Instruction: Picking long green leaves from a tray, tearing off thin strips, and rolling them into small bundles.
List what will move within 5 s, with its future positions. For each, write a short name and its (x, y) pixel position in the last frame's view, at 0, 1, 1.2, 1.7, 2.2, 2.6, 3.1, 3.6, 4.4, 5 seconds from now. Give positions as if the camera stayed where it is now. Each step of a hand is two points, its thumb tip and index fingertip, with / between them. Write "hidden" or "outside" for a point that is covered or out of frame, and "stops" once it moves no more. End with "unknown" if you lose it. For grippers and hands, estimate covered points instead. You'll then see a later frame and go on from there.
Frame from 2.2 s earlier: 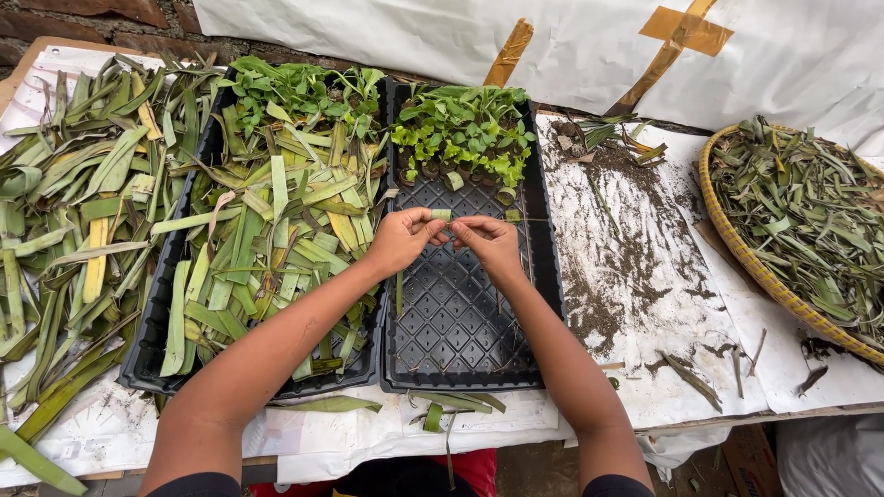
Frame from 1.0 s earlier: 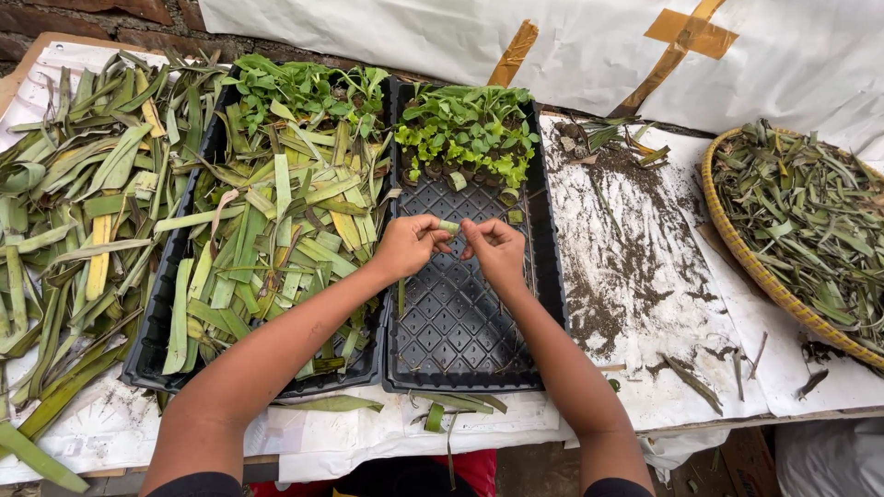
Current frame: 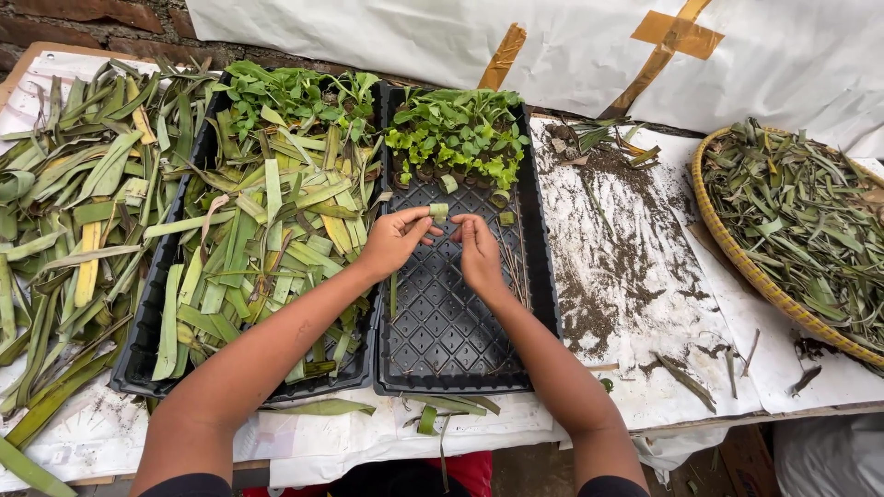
small rolled green leaf ring: (439, 210) (481, 197) stops
pale green leaf strip: (272, 186) (272, 186) (272, 186) (272, 186) (242, 185) (328, 228) (452, 288) (430, 256) (430, 277) (444, 287)
left hand: (431, 220)/(437, 209) (384, 391)/(408, 379) (388, 394)/(406, 388) (322, 267)/(317, 252) (279, 223)/(240, 198) (326, 219)/(336, 213) (445, 300)/(464, 305) (420, 253)/(437, 244) (427, 289)/(431, 293) (438, 295)/(431, 302)
right hand: (471, 219)/(455, 220) (535, 297)/(557, 270) (535, 300)/(554, 270) (512, 271)/(526, 281) (440, 269)/(462, 289) (443, 262)/(466, 285) (446, 264)/(478, 287) (435, 288)/(454, 292) (452, 282)/(461, 280) (451, 276)/(448, 273)

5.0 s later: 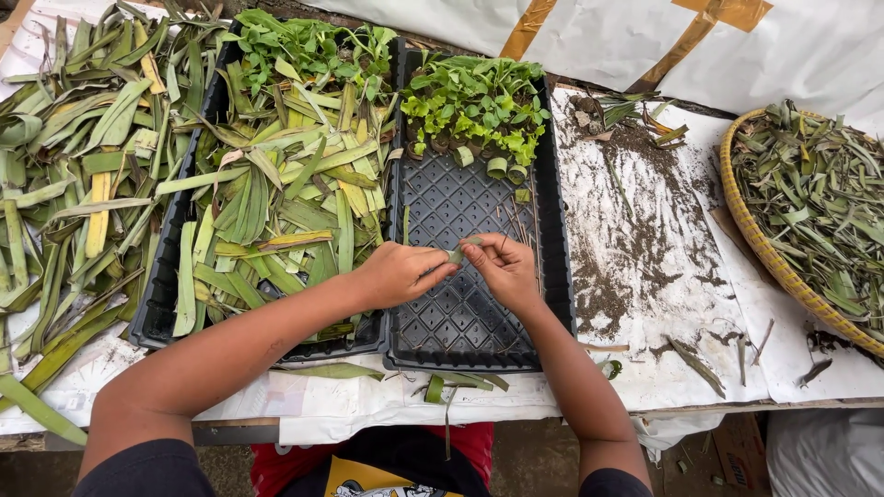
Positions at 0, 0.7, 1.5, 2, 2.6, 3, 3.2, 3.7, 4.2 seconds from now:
pale green leaf strip: (457, 255) (450, 267) (456, 259) (458, 271) (483, 226) (470, 230) (470, 229) (475, 226) (486, 228)
left hand: (451, 263)/(443, 270) (442, 279)/(437, 279) (436, 277)/(444, 276) (450, 295)/(456, 292) (473, 237)/(471, 230) (476, 230)/(477, 229) (467, 230)/(472, 228) (466, 223)/(475, 215) (472, 236)/(479, 229)
right hand: (465, 244)/(462, 241) (450, 267)/(456, 273) (456, 262)/(466, 274) (458, 276)/(470, 285) (491, 229)/(498, 236) (476, 238)/(483, 238) (476, 235)/(481, 235) (475, 230)/(476, 233) (485, 233)/(485, 233)

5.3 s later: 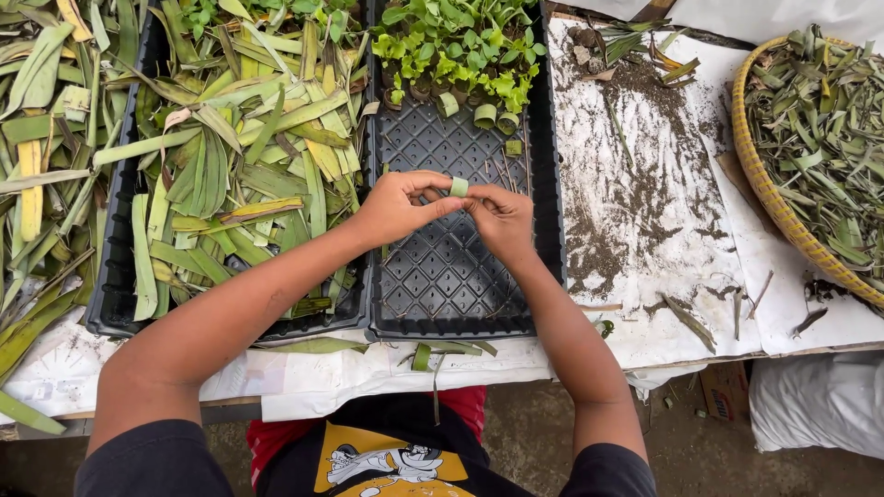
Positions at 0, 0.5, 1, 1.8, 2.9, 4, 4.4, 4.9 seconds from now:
pale green leaf strip: (459, 188) (453, 175) (441, 168) (445, 180) (451, 180) (452, 176) (450, 181) (451, 184)
thin wooden stick: hidden hidden (497, 191) (510, 202) (514, 227) (503, 222) (513, 201) (512, 196)
left hand: (456, 198)/(461, 184) (450, 179)/(456, 172) (436, 162)/(445, 166) (446, 175)/(448, 177) (451, 188)/(455, 184) (448, 183)/(457, 179) stops
right hand: (458, 196)/(461, 196) (453, 190)/(460, 185) (499, 182)/(468, 187) (466, 192)/(473, 189) (461, 188)/(472, 200) (462, 186)/(476, 204) (464, 185)/(481, 186) (469, 182)/(484, 186)

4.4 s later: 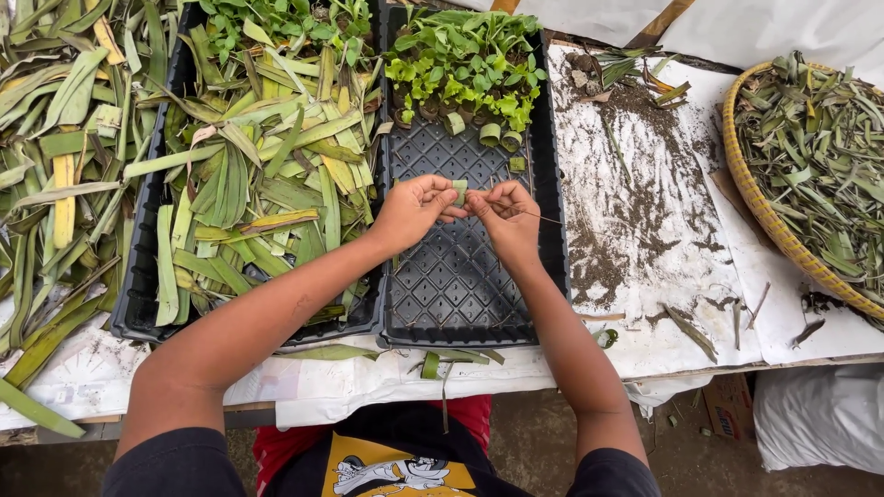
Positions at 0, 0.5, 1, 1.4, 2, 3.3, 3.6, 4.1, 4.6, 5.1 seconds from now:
pale green leaf strip: (460, 192) (465, 196) (459, 198) (456, 197) (457, 199) (455, 191) (460, 199) (449, 193) (460, 199) (405, 200)
left hand: (454, 190)/(459, 187) (454, 196)/(462, 192) (456, 199)/(463, 195) (455, 201)/(463, 196) (457, 201)/(463, 197) (453, 194)/(460, 192) (459, 197)/(469, 199) (449, 189)/(455, 187) (450, 192)/(455, 174) (358, 195)/(356, 178)
right hand: (473, 196)/(489, 197) (477, 194)/(492, 198) (474, 198)/(491, 203) (473, 198)/(491, 204) (471, 199)/(489, 203) (472, 199)/(490, 194) (472, 200)/(490, 196) (479, 194)/(497, 195) (490, 188)/(486, 177) (481, 199)/(466, 196)

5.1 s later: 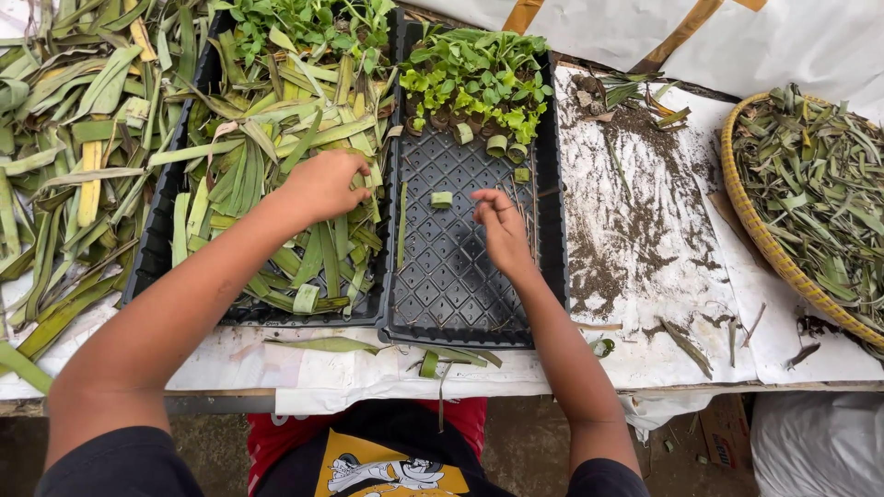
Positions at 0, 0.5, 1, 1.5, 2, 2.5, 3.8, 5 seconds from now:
green leaf strip: hidden hidden hidden hidden hidden (433, 223) (477, 224) (467, 211)
left hand: (369, 194)/(368, 178) (332, 201)/(334, 192) (301, 203)/(307, 183) (316, 212)/(307, 188) (328, 188)/(335, 164) (448, 198)/(442, 179) (471, 251)/(482, 246) (454, 220)/(471, 207)
right hand: (487, 204)/(472, 200) (456, 232)/(451, 189) (452, 237)/(449, 204) (451, 236)/(447, 207) (454, 234)/(448, 207) (436, 248)/(421, 238) (476, 198)/(470, 208) (474, 213)/(473, 213)

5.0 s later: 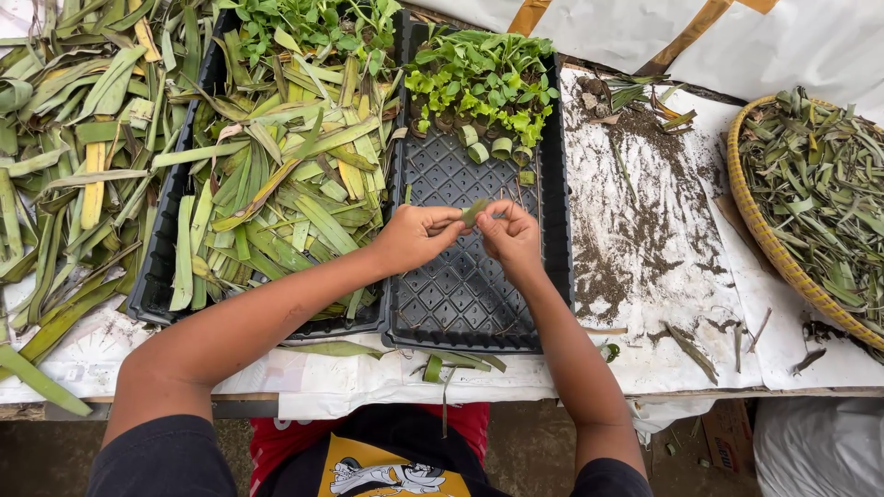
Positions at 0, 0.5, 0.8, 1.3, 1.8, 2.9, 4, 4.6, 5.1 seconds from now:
green leaf strip: (472, 214) (477, 221) (477, 226) (470, 225) (472, 228) (466, 220) (484, 189) stops
thin wooden stick: hidden hidden hidden hidden (460, 247) (440, 245) (438, 218) (509, 229) (510, 233)
left hand: (460, 223)/(477, 211) (459, 231)/(480, 221) (464, 234)/(483, 227) (460, 229)/(475, 232) (470, 228)/(476, 239) (463, 234)/(464, 239) (479, 177)/(467, 169) (475, 187)/(465, 169) (480, 191)/(476, 186)
right hand: (480, 216)/(479, 217) (477, 211)/(479, 215) (485, 205)/(483, 214) (474, 229)/(470, 211) (483, 240)/(471, 216) (479, 230)/(470, 213) (497, 191)/(485, 176) (489, 194)/(488, 186) (493, 190)/(488, 195)

